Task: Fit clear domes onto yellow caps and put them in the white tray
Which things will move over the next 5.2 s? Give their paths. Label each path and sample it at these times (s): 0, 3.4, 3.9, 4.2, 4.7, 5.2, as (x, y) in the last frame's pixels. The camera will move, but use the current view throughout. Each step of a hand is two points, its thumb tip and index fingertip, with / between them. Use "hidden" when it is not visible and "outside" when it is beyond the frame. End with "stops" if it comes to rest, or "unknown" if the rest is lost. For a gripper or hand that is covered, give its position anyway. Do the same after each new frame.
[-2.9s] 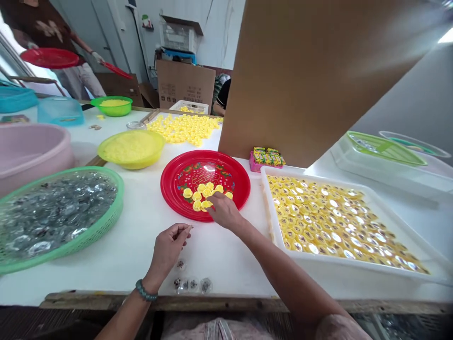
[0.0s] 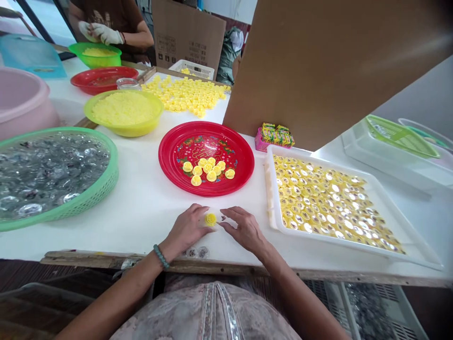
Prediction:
right hand: (222, 223)/(220, 212) (347, 187)/(348, 185) (345, 184)/(349, 183) (356, 185)/(354, 179) (242, 177)/(237, 175) (227, 172)/(229, 169)

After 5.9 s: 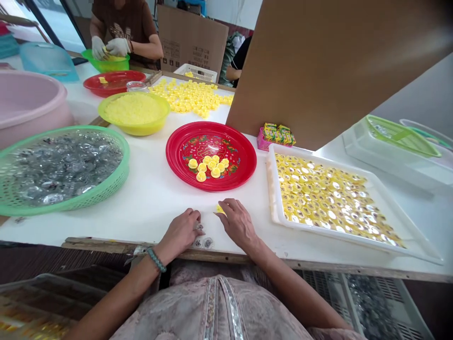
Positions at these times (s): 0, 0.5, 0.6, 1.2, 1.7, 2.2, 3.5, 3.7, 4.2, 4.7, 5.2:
clear dome with printed picture: (199, 228) (205, 228) (208, 227) (230, 214) (227, 217) (226, 219) (225, 207) (224, 209) (221, 211) (219, 212) (223, 209)
left hand: (201, 230)/(200, 223) (204, 227)/(205, 225) (206, 228)/(207, 226) (230, 215)/(226, 211) (227, 217)/(223, 218) (226, 215)/(224, 217) (218, 205)/(225, 204) (217, 205)/(224, 205) (218, 207)/(221, 208) (225, 211)/(222, 209) (226, 207)/(221, 206)
right hand: (219, 213)/(218, 205) (214, 232)/(205, 225) (215, 231)/(208, 225) (231, 215)/(231, 213) (230, 220)/(227, 217) (225, 224)/(225, 214) (226, 212)/(221, 195) (227, 213)/(221, 196) (225, 217)/(223, 209) (225, 217)/(222, 219) (224, 214)/(222, 206)

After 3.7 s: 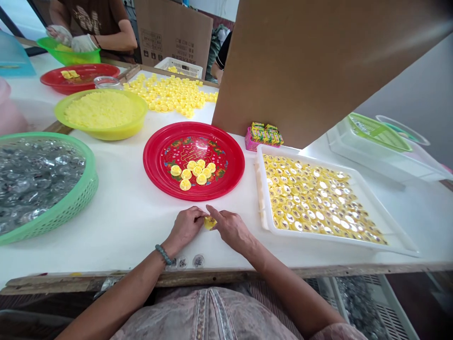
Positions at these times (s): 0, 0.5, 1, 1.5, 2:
left hand: (202, 218)/(211, 217) (203, 221)/(207, 220) (211, 225)/(208, 222) (211, 221)/(207, 218) (212, 219)/(207, 216)
right hand: (214, 225)/(207, 207) (211, 231)/(209, 222) (212, 231)/(208, 233) (210, 228)/(208, 219) (210, 226)/(209, 219)

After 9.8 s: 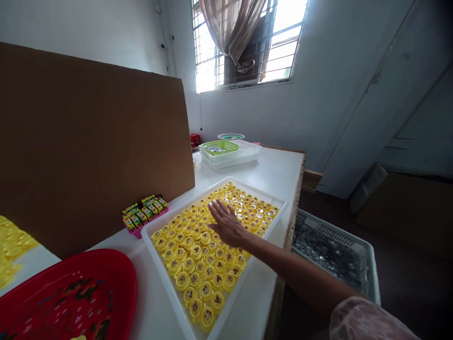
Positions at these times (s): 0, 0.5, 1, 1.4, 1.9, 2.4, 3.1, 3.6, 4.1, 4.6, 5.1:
right hand: (209, 225)/(208, 206) outside unknown

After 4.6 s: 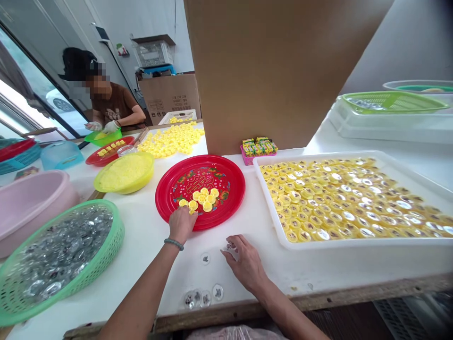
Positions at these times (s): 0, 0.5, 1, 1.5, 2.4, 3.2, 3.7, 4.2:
yellow cap: (192, 212) (220, 237) (227, 249) (226, 248) (226, 250) (237, 252) (296, 214) hidden
clear dome with printed picture: (231, 248) (245, 249) (235, 247) (228, 248) (225, 249) (239, 252) (297, 213) hidden
left hand: (196, 211)/(191, 214) (220, 237)/(224, 233) (225, 255)/(228, 240) (221, 250)/(225, 244) (221, 246)/(223, 242) (221, 244)/(222, 235) (219, 242)/(219, 236) (217, 240)/(217, 235)
right hand: (229, 252)/(226, 242) (244, 253)/(239, 241) (238, 252)/(230, 241) (231, 251)/(221, 246) (226, 256)/(225, 248) (240, 259)/(234, 247) (299, 217)/(295, 211) (284, 217)/(281, 209)

